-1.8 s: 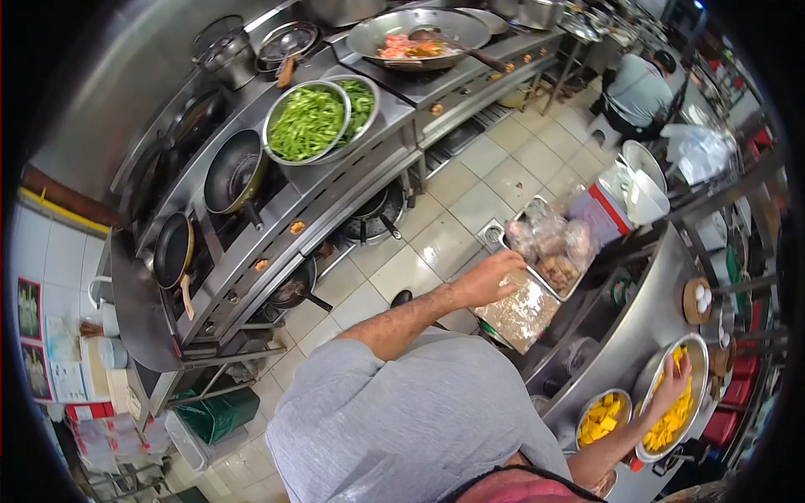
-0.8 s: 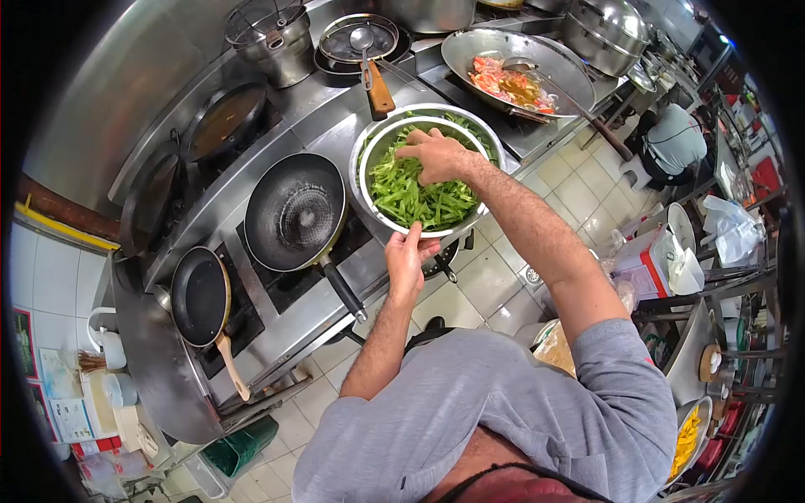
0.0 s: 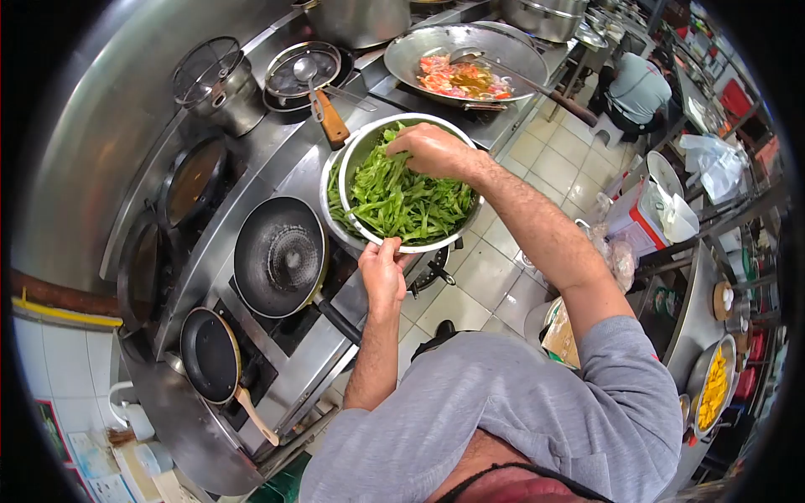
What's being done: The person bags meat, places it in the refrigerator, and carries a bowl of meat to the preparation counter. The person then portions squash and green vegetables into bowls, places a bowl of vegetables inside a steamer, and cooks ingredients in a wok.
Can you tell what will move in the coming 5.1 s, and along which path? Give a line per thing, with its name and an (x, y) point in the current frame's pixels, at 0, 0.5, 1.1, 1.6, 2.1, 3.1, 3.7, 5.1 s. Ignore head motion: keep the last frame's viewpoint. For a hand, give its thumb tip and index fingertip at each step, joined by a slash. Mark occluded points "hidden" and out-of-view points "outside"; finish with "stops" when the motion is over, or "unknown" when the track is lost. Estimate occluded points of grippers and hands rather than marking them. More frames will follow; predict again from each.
steel colander of sliced light green beans: (410, 184) (576, 232) (678, 368) (672, 381) (643, 339) (296, 269) (294, 278) (317, 250)
handful of sliced light green beans: (398, 145) (597, 203) (711, 368) (685, 416) (672, 424) stops
left hand: (394, 238)/(396, 236) (539, 266)/(542, 262) (654, 373)/(654, 374) (652, 375)/(652, 375) (617, 358)/(618, 354) (299, 340)/(293, 331) (303, 339)/(298, 333) (315, 308)/(312, 300)
right hand: (415, 159)/(389, 153) (602, 227)/(596, 208) (707, 376)/(714, 363) (680, 430)/(689, 419) (688, 433)/(692, 425) (449, 199)/(446, 172) (399, 212)/(387, 177) (373, 155)/(368, 125)

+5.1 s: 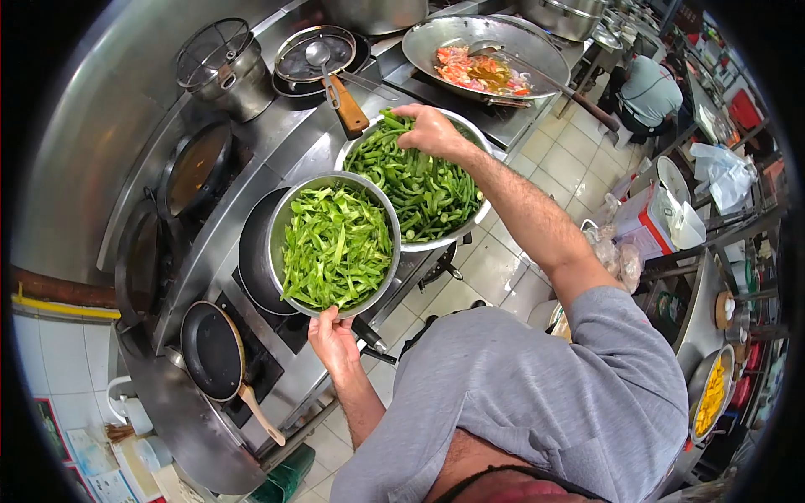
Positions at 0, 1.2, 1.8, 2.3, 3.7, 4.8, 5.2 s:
steel colander of sliced light green beans: (333, 245) (343, 234) (367, 238) (626, 485) (601, 381) (294, 212) (264, 158)
handful of dark green beans and okra: (394, 122) (371, 107) (344, 123) outside outside stops
left hand: (331, 308)/(327, 299) (328, 296)/(327, 287) (300, 289)/(298, 294) (577, 496)/(583, 489) (545, 429)/(551, 420) (255, 300)/(254, 302) (250, 208)/(257, 214)
right hand: (399, 145)/(393, 114) (376, 130)/(372, 97) (297, 203)/(330, 128) unknown

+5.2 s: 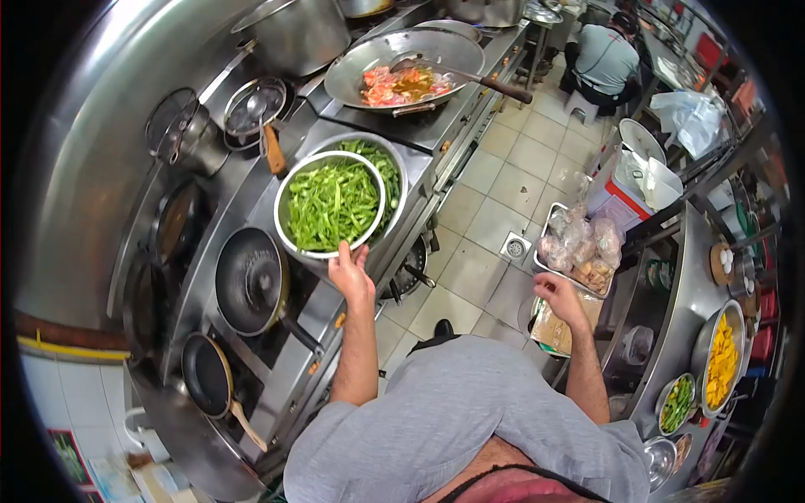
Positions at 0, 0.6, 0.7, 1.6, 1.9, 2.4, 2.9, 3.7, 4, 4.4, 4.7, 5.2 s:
long steel ladle with dark handle: (463, 74) (463, 74) (464, 72) (513, 73) (474, 63) (476, 74) (485, 62) (460, 80) stops
small steel meat bowl: (680, 450) (680, 450) (680, 450) (680, 450) (680, 450) (680, 450) (680, 450) (680, 450) (680, 450) (680, 450) (676, 454) (688, 473)
pile of sliced meat strips: (680, 450) (680, 450) (680, 450) (680, 450) (680, 450) (680, 450) (680, 450) (680, 450) (680, 450) (680, 450) (675, 453) (686, 473)
left hand: (343, 241)/(347, 245) (431, 255)/(431, 265) (439, 262)/(438, 271) (472, 167)/(470, 174) (461, 117)/(462, 125) (443, 105)/(447, 115) (466, 126)/(466, 134) (533, 178)/(528, 182) (593, 220)/(585, 222) (627, 303)/(620, 301) (625, 294)/(616, 291) (628, 301)/(620, 298)
right hand: (536, 290)/(535, 282) (528, 113)/(518, 82) (521, 101)/(504, 77) (602, 86)/(574, 62) (530, 81)/(516, 63) (551, 83)/(530, 66) (547, 87)/(534, 67) (616, 146)/(623, 137) (672, 358)/(668, 364) (683, 479)/(686, 480) (660, 475)/(658, 476) (676, 491)/(672, 491)

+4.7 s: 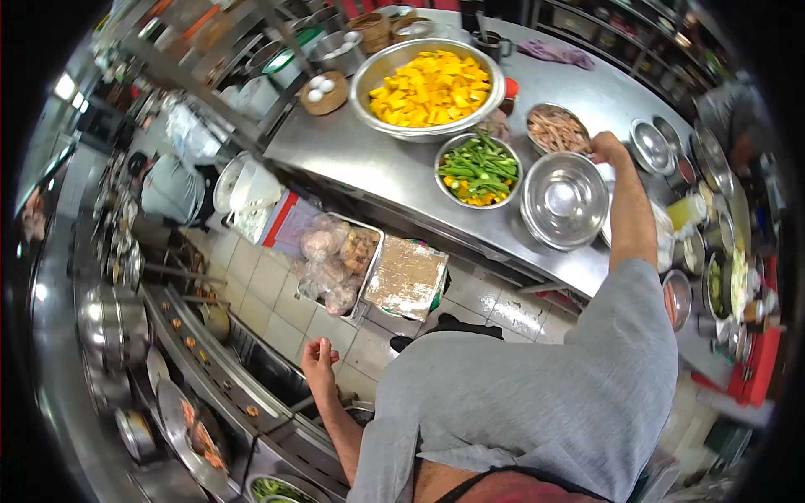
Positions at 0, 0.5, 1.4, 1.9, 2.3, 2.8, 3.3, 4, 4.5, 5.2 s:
long steel ladle with dark handle: (195, 425) (195, 425) (195, 425) (195, 425) (179, 400) (169, 386) (163, 374) (186, 417) (174, 393) (190, 434)
small steel meat bowl: (558, 132) (588, 99) (214, 377) (205, 453) (198, 454) (181, 445) (169, 463) (203, 499) outside outside
pile of sliced meat strips: (557, 132) (588, 99) (220, 370) (211, 447) (205, 450) (193, 437) (205, 436) stops
left hand: (324, 339)/(326, 342) (330, 337)/(331, 339) (210, 443)/(219, 438) (218, 482)/(222, 481) (205, 470)/(212, 472) (182, 457)/(184, 459) (173, 471)/(172, 471) (209, 502)/outside outside outside
right hand: (587, 147)/(588, 149) (612, 110)/(611, 114) (198, 367)/(194, 361) (198, 418)/(180, 418) (178, 367)/(173, 375) (172, 364)/(169, 361) (153, 328)/(149, 337) (176, 377)/(170, 390) (158, 350)/(152, 366) (186, 400)/(180, 415)

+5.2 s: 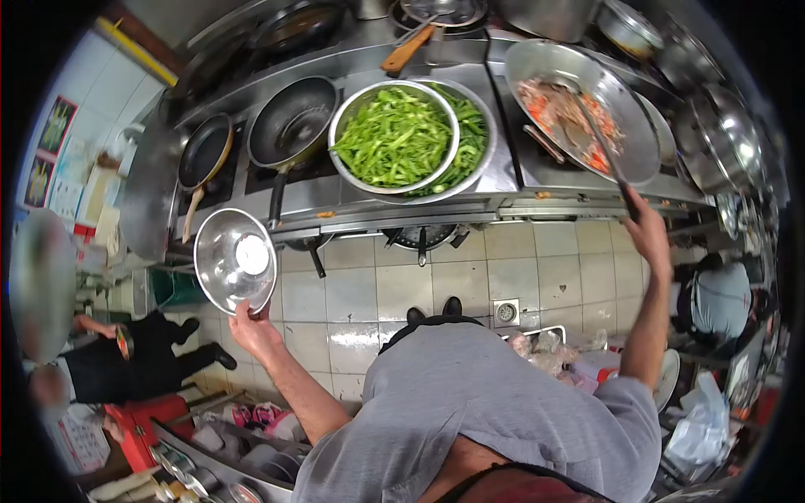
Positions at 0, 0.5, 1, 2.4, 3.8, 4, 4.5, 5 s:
steel colander of sliced light green beans: (394, 137) (394, 137) (394, 137) (451, 115) (506, 118) stops
long steel ladle with dark handle: (600, 138) (589, 158) hidden (590, 143) stops
small steel meat bowl: (235, 262) (177, 264) (115, 268) hidden hidden hidden hidden hidden
left hand: (243, 301)/(238, 294) (186, 295)/(186, 293) (121, 276)/(126, 277) (381, 168)/(383, 162) (397, 118)/(399, 126) (390, 108)/(397, 116) (410, 113)/(406, 120) (420, 137)/(411, 124)
right hand: (633, 222)/(631, 186) (607, 219)/(616, 193) (491, 180)/(513, 164) (503, 146)/(505, 133) (558, 151)/(561, 139) stops

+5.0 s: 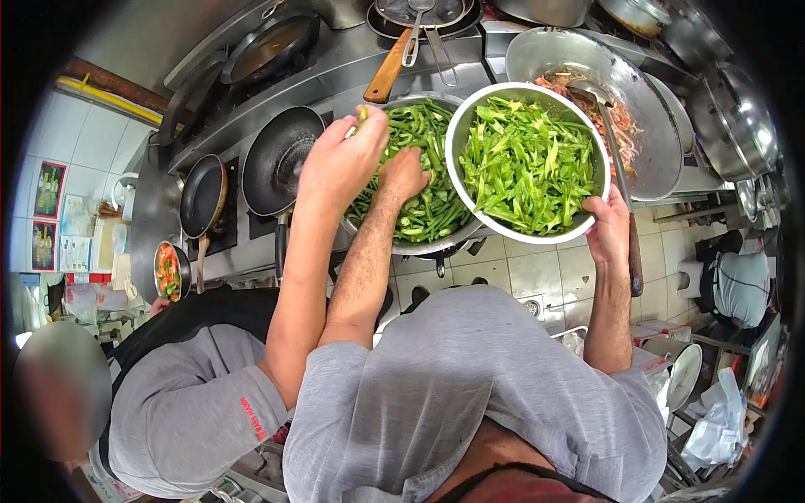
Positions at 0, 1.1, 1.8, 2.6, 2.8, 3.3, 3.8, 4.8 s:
few green bitter melon slices: hidden hidden hidden hidden hidden (366, 190) (403, 153) hidden
left hand: (427, 171)/(415, 156) (375, 160)/(369, 152) (375, 135)/(368, 130) (398, 176)/(397, 175) (399, 185)/(396, 183) (386, 181)/(386, 186) (424, 147)/(420, 149) (427, 129)/(406, 116)

